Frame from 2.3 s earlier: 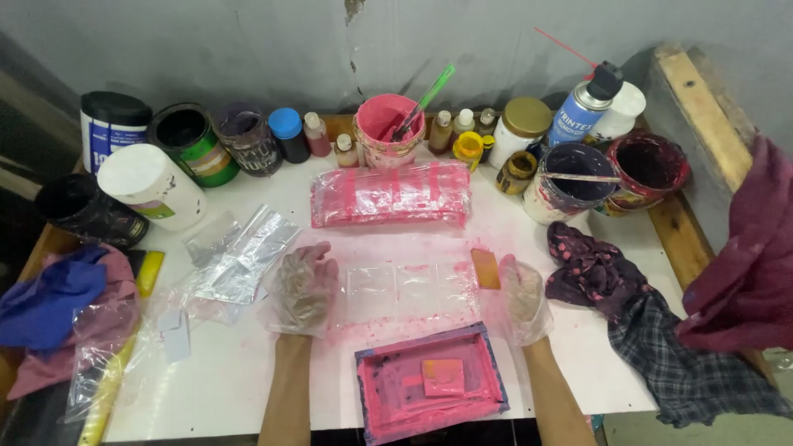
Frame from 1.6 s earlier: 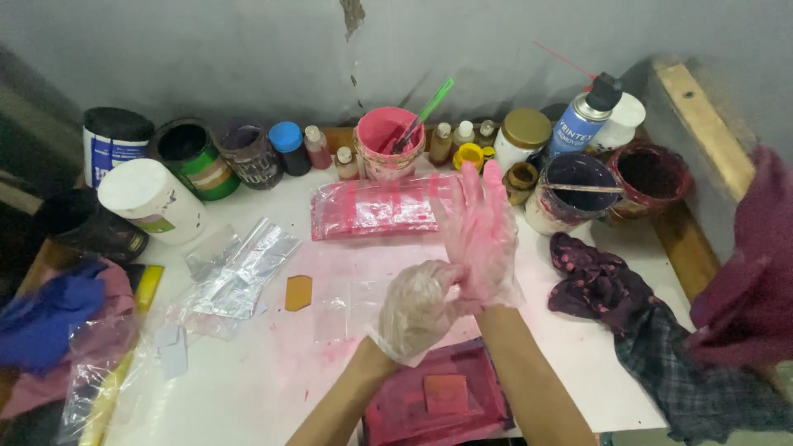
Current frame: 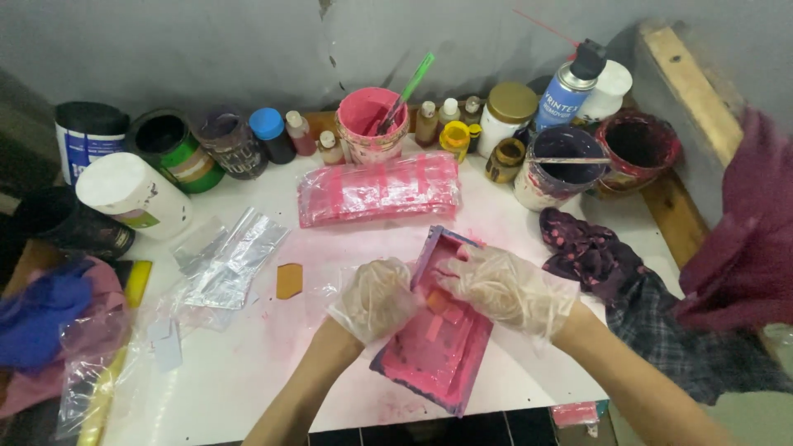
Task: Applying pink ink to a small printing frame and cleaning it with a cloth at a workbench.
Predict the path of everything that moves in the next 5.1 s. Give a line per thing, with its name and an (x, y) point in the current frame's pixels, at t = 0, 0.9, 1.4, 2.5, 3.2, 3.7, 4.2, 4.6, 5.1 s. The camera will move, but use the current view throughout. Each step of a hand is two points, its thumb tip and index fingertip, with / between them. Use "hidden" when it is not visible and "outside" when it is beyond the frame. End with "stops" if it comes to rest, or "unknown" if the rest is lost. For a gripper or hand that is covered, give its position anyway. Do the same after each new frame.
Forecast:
small pink-inked printing frame: (436, 322) (434, 288) (444, 301) (418, 349) stops
ink-stained orange squeegee: (446, 304) (458, 282) (462, 277) (440, 363) stops
dark purple cloth with pink spots: (587, 255) (587, 255) (587, 255) (587, 255) (594, 231) (700, 233) (680, 220) (602, 204) (447, 190)
left hand: (422, 294)/(404, 299) (406, 261)/(404, 274) (421, 269)/(406, 277) (446, 293)/(434, 287) (577, 263)/(575, 250) (601, 222)/(607, 218) (602, 216)/(622, 222) (542, 209)/(547, 191) (442, 192)/(437, 175)
right hand: (451, 294)/(450, 289) (464, 263)/(457, 270) (467, 262)/(458, 261) (507, 270)/(506, 249) (605, 266)/(626, 244) (642, 245)/(683, 230) (575, 230)/(595, 225) (541, 209)/(535, 205) (416, 206)/(423, 173)

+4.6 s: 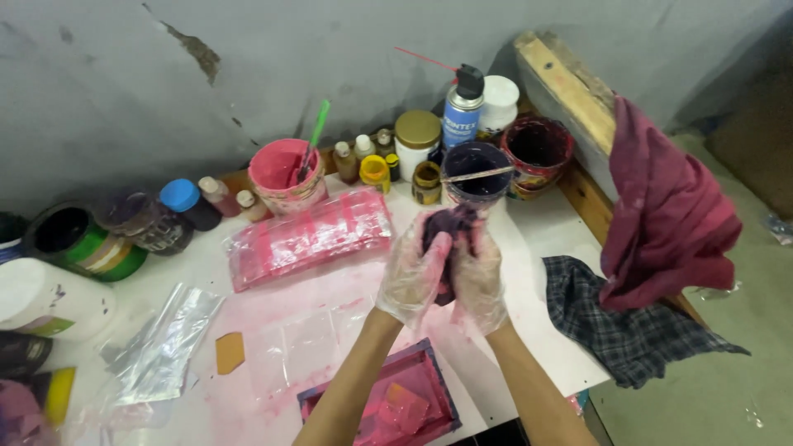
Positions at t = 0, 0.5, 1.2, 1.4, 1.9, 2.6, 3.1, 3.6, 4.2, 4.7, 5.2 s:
dark purple cloth with pink spots: (447, 242) (257, 278) (188, 242) (207, 230) (177, 204) (202, 214) (127, 198) (190, 208) (206, 208) (383, 241) (492, 311)
left hand: (446, 234)/(449, 215) (343, 240)/(336, 223) (301, 203)/(291, 188) (322, 228)/(306, 190) (288, 179)/(265, 173) (298, 213)/(318, 200) (275, 223)/(266, 179) (309, 212)/(299, 198) (295, 234)/(281, 190) (397, 225)/(398, 208) (484, 244)/(482, 245)
right hand: (452, 231)/(446, 228) (322, 258)/(323, 224) (275, 205)/(281, 210) (313, 189)/(319, 220) (294, 196)/(287, 169) (304, 206)/(287, 201) (262, 263)/(280, 203) (284, 216)/(278, 178) (290, 210)/(287, 178) (402, 200)/(404, 202) (471, 196)/(465, 202)

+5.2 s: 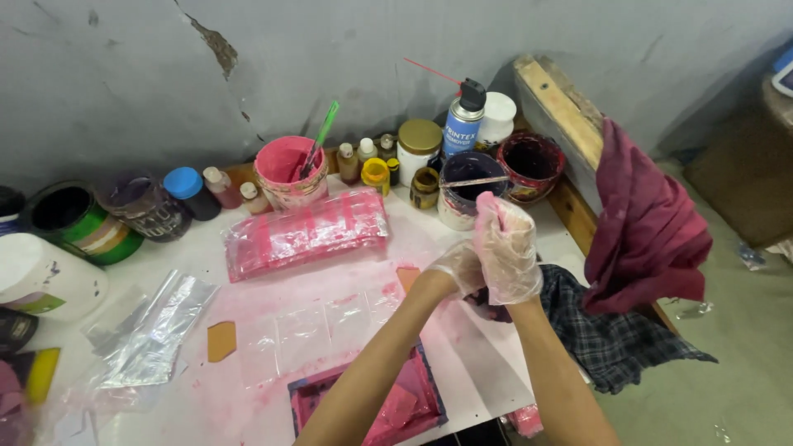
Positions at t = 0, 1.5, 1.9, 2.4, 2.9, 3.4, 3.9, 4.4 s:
small pink-inked printing frame: (369, 399) (364, 407) (368, 414) (367, 415) (369, 414) (374, 431) (371, 322) (388, 269)
ink-stained orange squeegee: (398, 406) (393, 404) (391, 417) (382, 422) (389, 408) (397, 415) (399, 289) (402, 224)
dark purple cloth with pink spots: (487, 304) (485, 276) stops
left hand: (480, 246)/(477, 247) (309, 373)/(319, 361) (306, 385)/(322, 363) (313, 378)/(327, 358) (359, 358)/(356, 365) (366, 359)/(360, 331) (349, 320)/(326, 260) (363, 269)/(328, 222)
right hand: (473, 196)/(467, 201) (379, 379)/(391, 394) (369, 388)/(379, 406) (379, 414)/(395, 426) (395, 409)/(405, 407) (400, 409)/(409, 414) (403, 292)/(402, 277) (393, 224)/(397, 214)

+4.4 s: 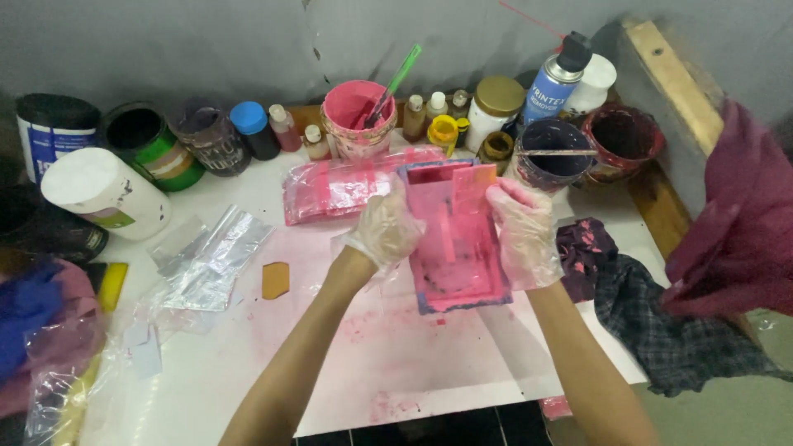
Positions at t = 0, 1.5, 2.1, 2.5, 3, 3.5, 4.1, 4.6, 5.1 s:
small pink-inked printing frame: (454, 235) (437, 276) stops
ink-stained orange squeegee: (473, 190) (449, 228) (446, 231) (445, 233) (449, 237) (451, 238) (422, 231) (428, 275) (422, 236)
left hand: (433, 232)/(399, 178) (413, 271)/(388, 230) (413, 274)/(389, 230) (399, 270)/(381, 239) (423, 290)/(390, 226) (419, 323)/(396, 232) (413, 327)/(401, 237) stops
right hand: (480, 187)/(482, 177) (458, 228)/(452, 227) (455, 234)/(450, 234) (452, 236)/(447, 236) (459, 238)/(454, 237) (460, 240)/(457, 237) (430, 231)/(434, 229) (435, 272)/(429, 278) (423, 242)/(431, 243)

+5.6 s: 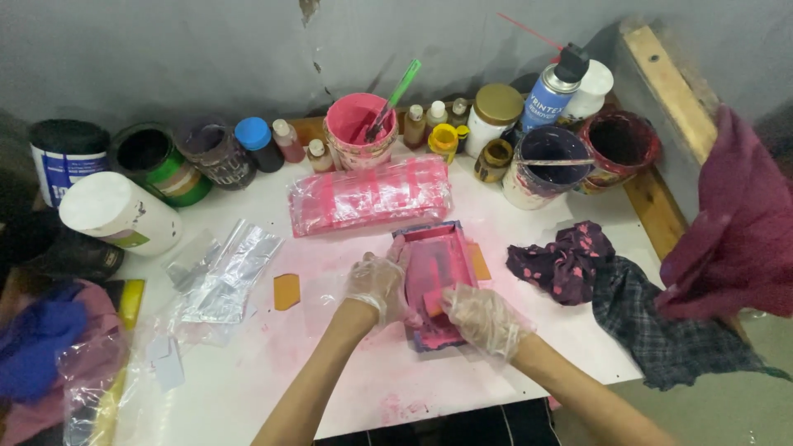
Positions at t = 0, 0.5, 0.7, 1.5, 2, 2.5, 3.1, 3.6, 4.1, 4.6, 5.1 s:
small pink-inked printing frame: (437, 286) (441, 287) (440, 290) (439, 290) (434, 289) (439, 293) (441, 288) (443, 288) (506, 264) (462, 283) (397, 300)
ink-stained orange squeegee: (436, 302) (439, 257) (434, 271) (431, 249) (438, 325) (427, 241) (427, 236) (427, 236) (496, 203) (450, 223) (387, 246)
left hand: (422, 331)/(406, 252) (420, 330)/(407, 251) (421, 330)/(408, 251) (422, 333)/(407, 249) (418, 330)/(407, 247) (422, 336)/(405, 253) (399, 305)/(390, 269) (344, 281)/(351, 286) (388, 310)/(386, 281) (371, 299)/(364, 279) (381, 336)/(363, 307)
right hand: (441, 301)/(444, 305) (446, 267)/(443, 258) (445, 270)/(447, 274) (433, 251)/(429, 256) (440, 336)/(430, 328) (434, 241)/(432, 233) (478, 295)/(478, 286) (478, 303)/(481, 306) (546, 287)/(545, 285) (502, 299)/(499, 301) (438, 314)/(439, 323)

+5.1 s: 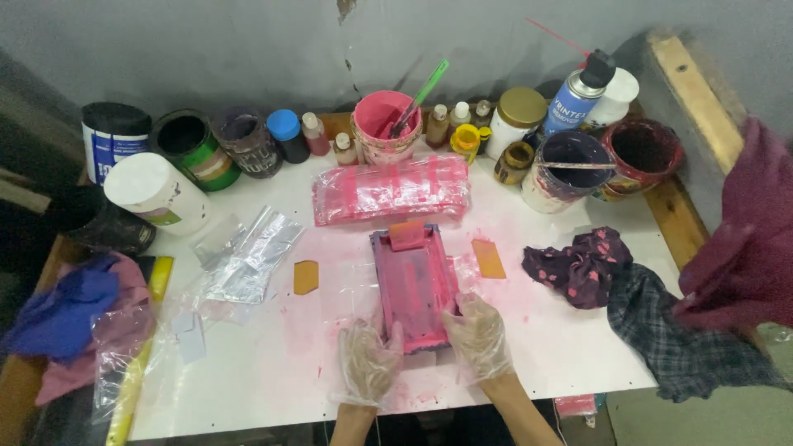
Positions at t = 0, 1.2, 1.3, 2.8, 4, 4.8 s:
ink-stained orange squeegee: (408, 235) (407, 237) (407, 237) (419, 260) (416, 288) (409, 313)
left hand: (397, 322)/(381, 293) (395, 314)/(368, 270) (403, 316)/(374, 259) (392, 326)/(385, 247) stops
right hand: (454, 305)/(454, 313) (458, 269)/(449, 258) (446, 255)/(434, 238) (422, 276)/(423, 271) (419, 288)/(419, 276) (410, 308)/(412, 324)

